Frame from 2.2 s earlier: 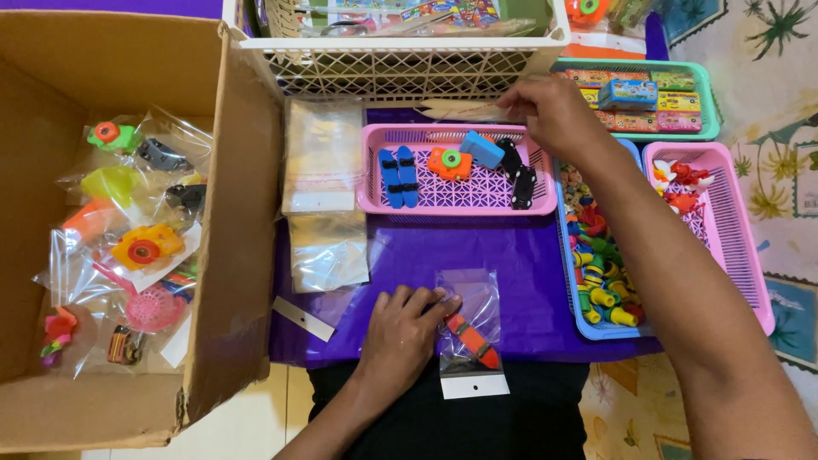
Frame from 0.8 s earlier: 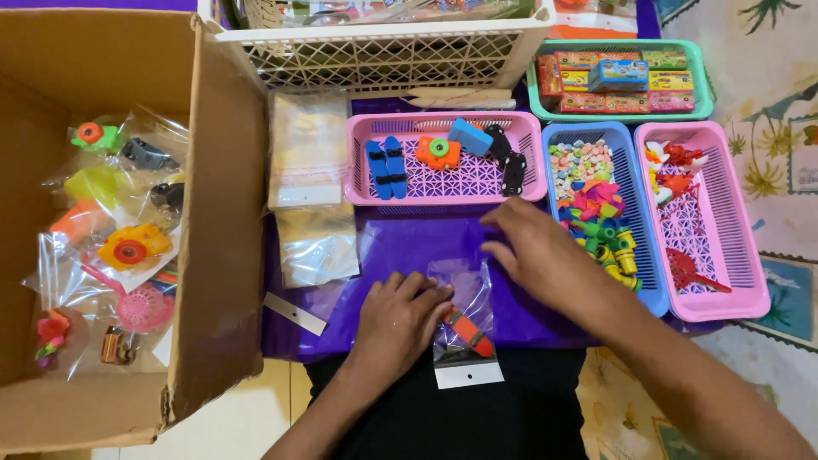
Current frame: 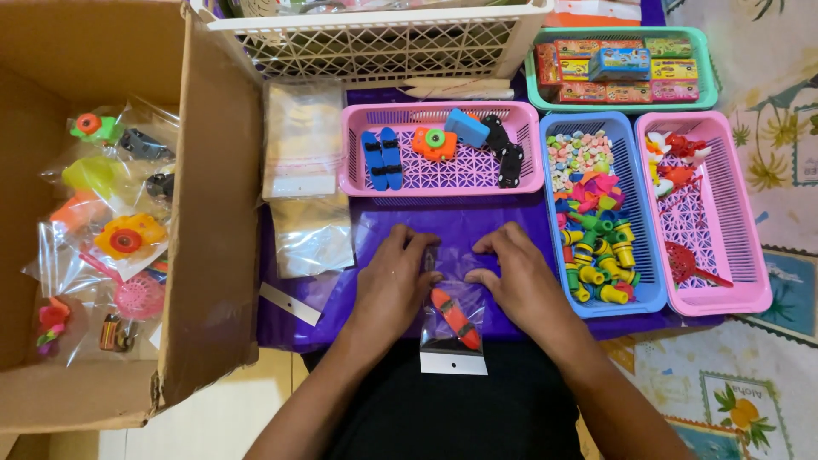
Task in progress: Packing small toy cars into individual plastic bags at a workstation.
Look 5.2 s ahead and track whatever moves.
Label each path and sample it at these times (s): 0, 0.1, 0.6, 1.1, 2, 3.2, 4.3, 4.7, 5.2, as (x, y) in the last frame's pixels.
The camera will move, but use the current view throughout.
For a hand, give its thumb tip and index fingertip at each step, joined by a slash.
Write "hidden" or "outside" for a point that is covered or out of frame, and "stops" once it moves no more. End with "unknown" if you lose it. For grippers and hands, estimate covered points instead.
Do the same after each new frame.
left hand: (438, 278)/(436, 243) (437, 279)/(439, 242) (438, 278)/(435, 241) (438, 271)/(434, 244) (438, 270)/(438, 263) (427, 276)/(430, 276) (426, 281)/(430, 275) (425, 295)/(438, 268) (419, 301)/(443, 273)
right hand: (468, 277)/(476, 248) (467, 279)/(476, 252) (469, 276)/(471, 256) (474, 268)/(473, 258) (484, 267)/(477, 263) (482, 278)/(477, 278) (480, 283)/(478, 281) (492, 291)/(478, 284) (488, 300)/(455, 276)

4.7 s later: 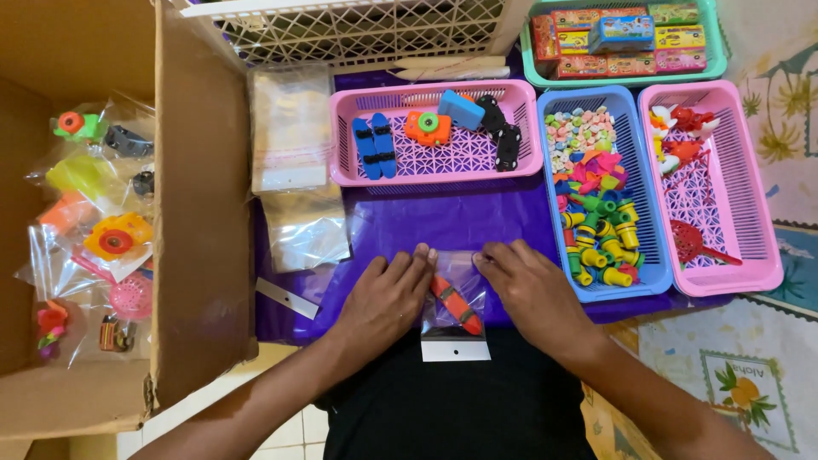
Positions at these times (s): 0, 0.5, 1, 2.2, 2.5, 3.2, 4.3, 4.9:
clear plastic bag with orange toy skateboard: (455, 304) (453, 305) (455, 306) (457, 307) (458, 308) (455, 308) (454, 307) (441, 289)
left hand: (422, 284)/(435, 257) (417, 290)/(440, 261) (407, 294)/(431, 259) (409, 299)/(443, 245) (462, 324)/(447, 262) (454, 297)/(434, 265) (447, 273)/(445, 249) (442, 265)/(437, 236)
right hand: (492, 277)/(477, 270) (487, 286)/(453, 263) (515, 287)/(481, 265) (496, 292)/(476, 260) (495, 291)/(474, 258) (474, 295)/(445, 261) (469, 262)/(476, 251) (457, 258)/(451, 267)

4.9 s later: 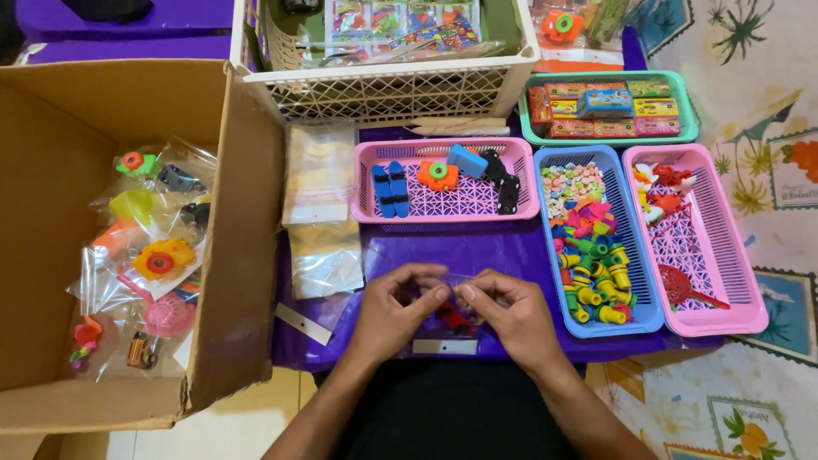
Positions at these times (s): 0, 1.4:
left hand: (448, 292)/(444, 266) (424, 281)/(443, 284)

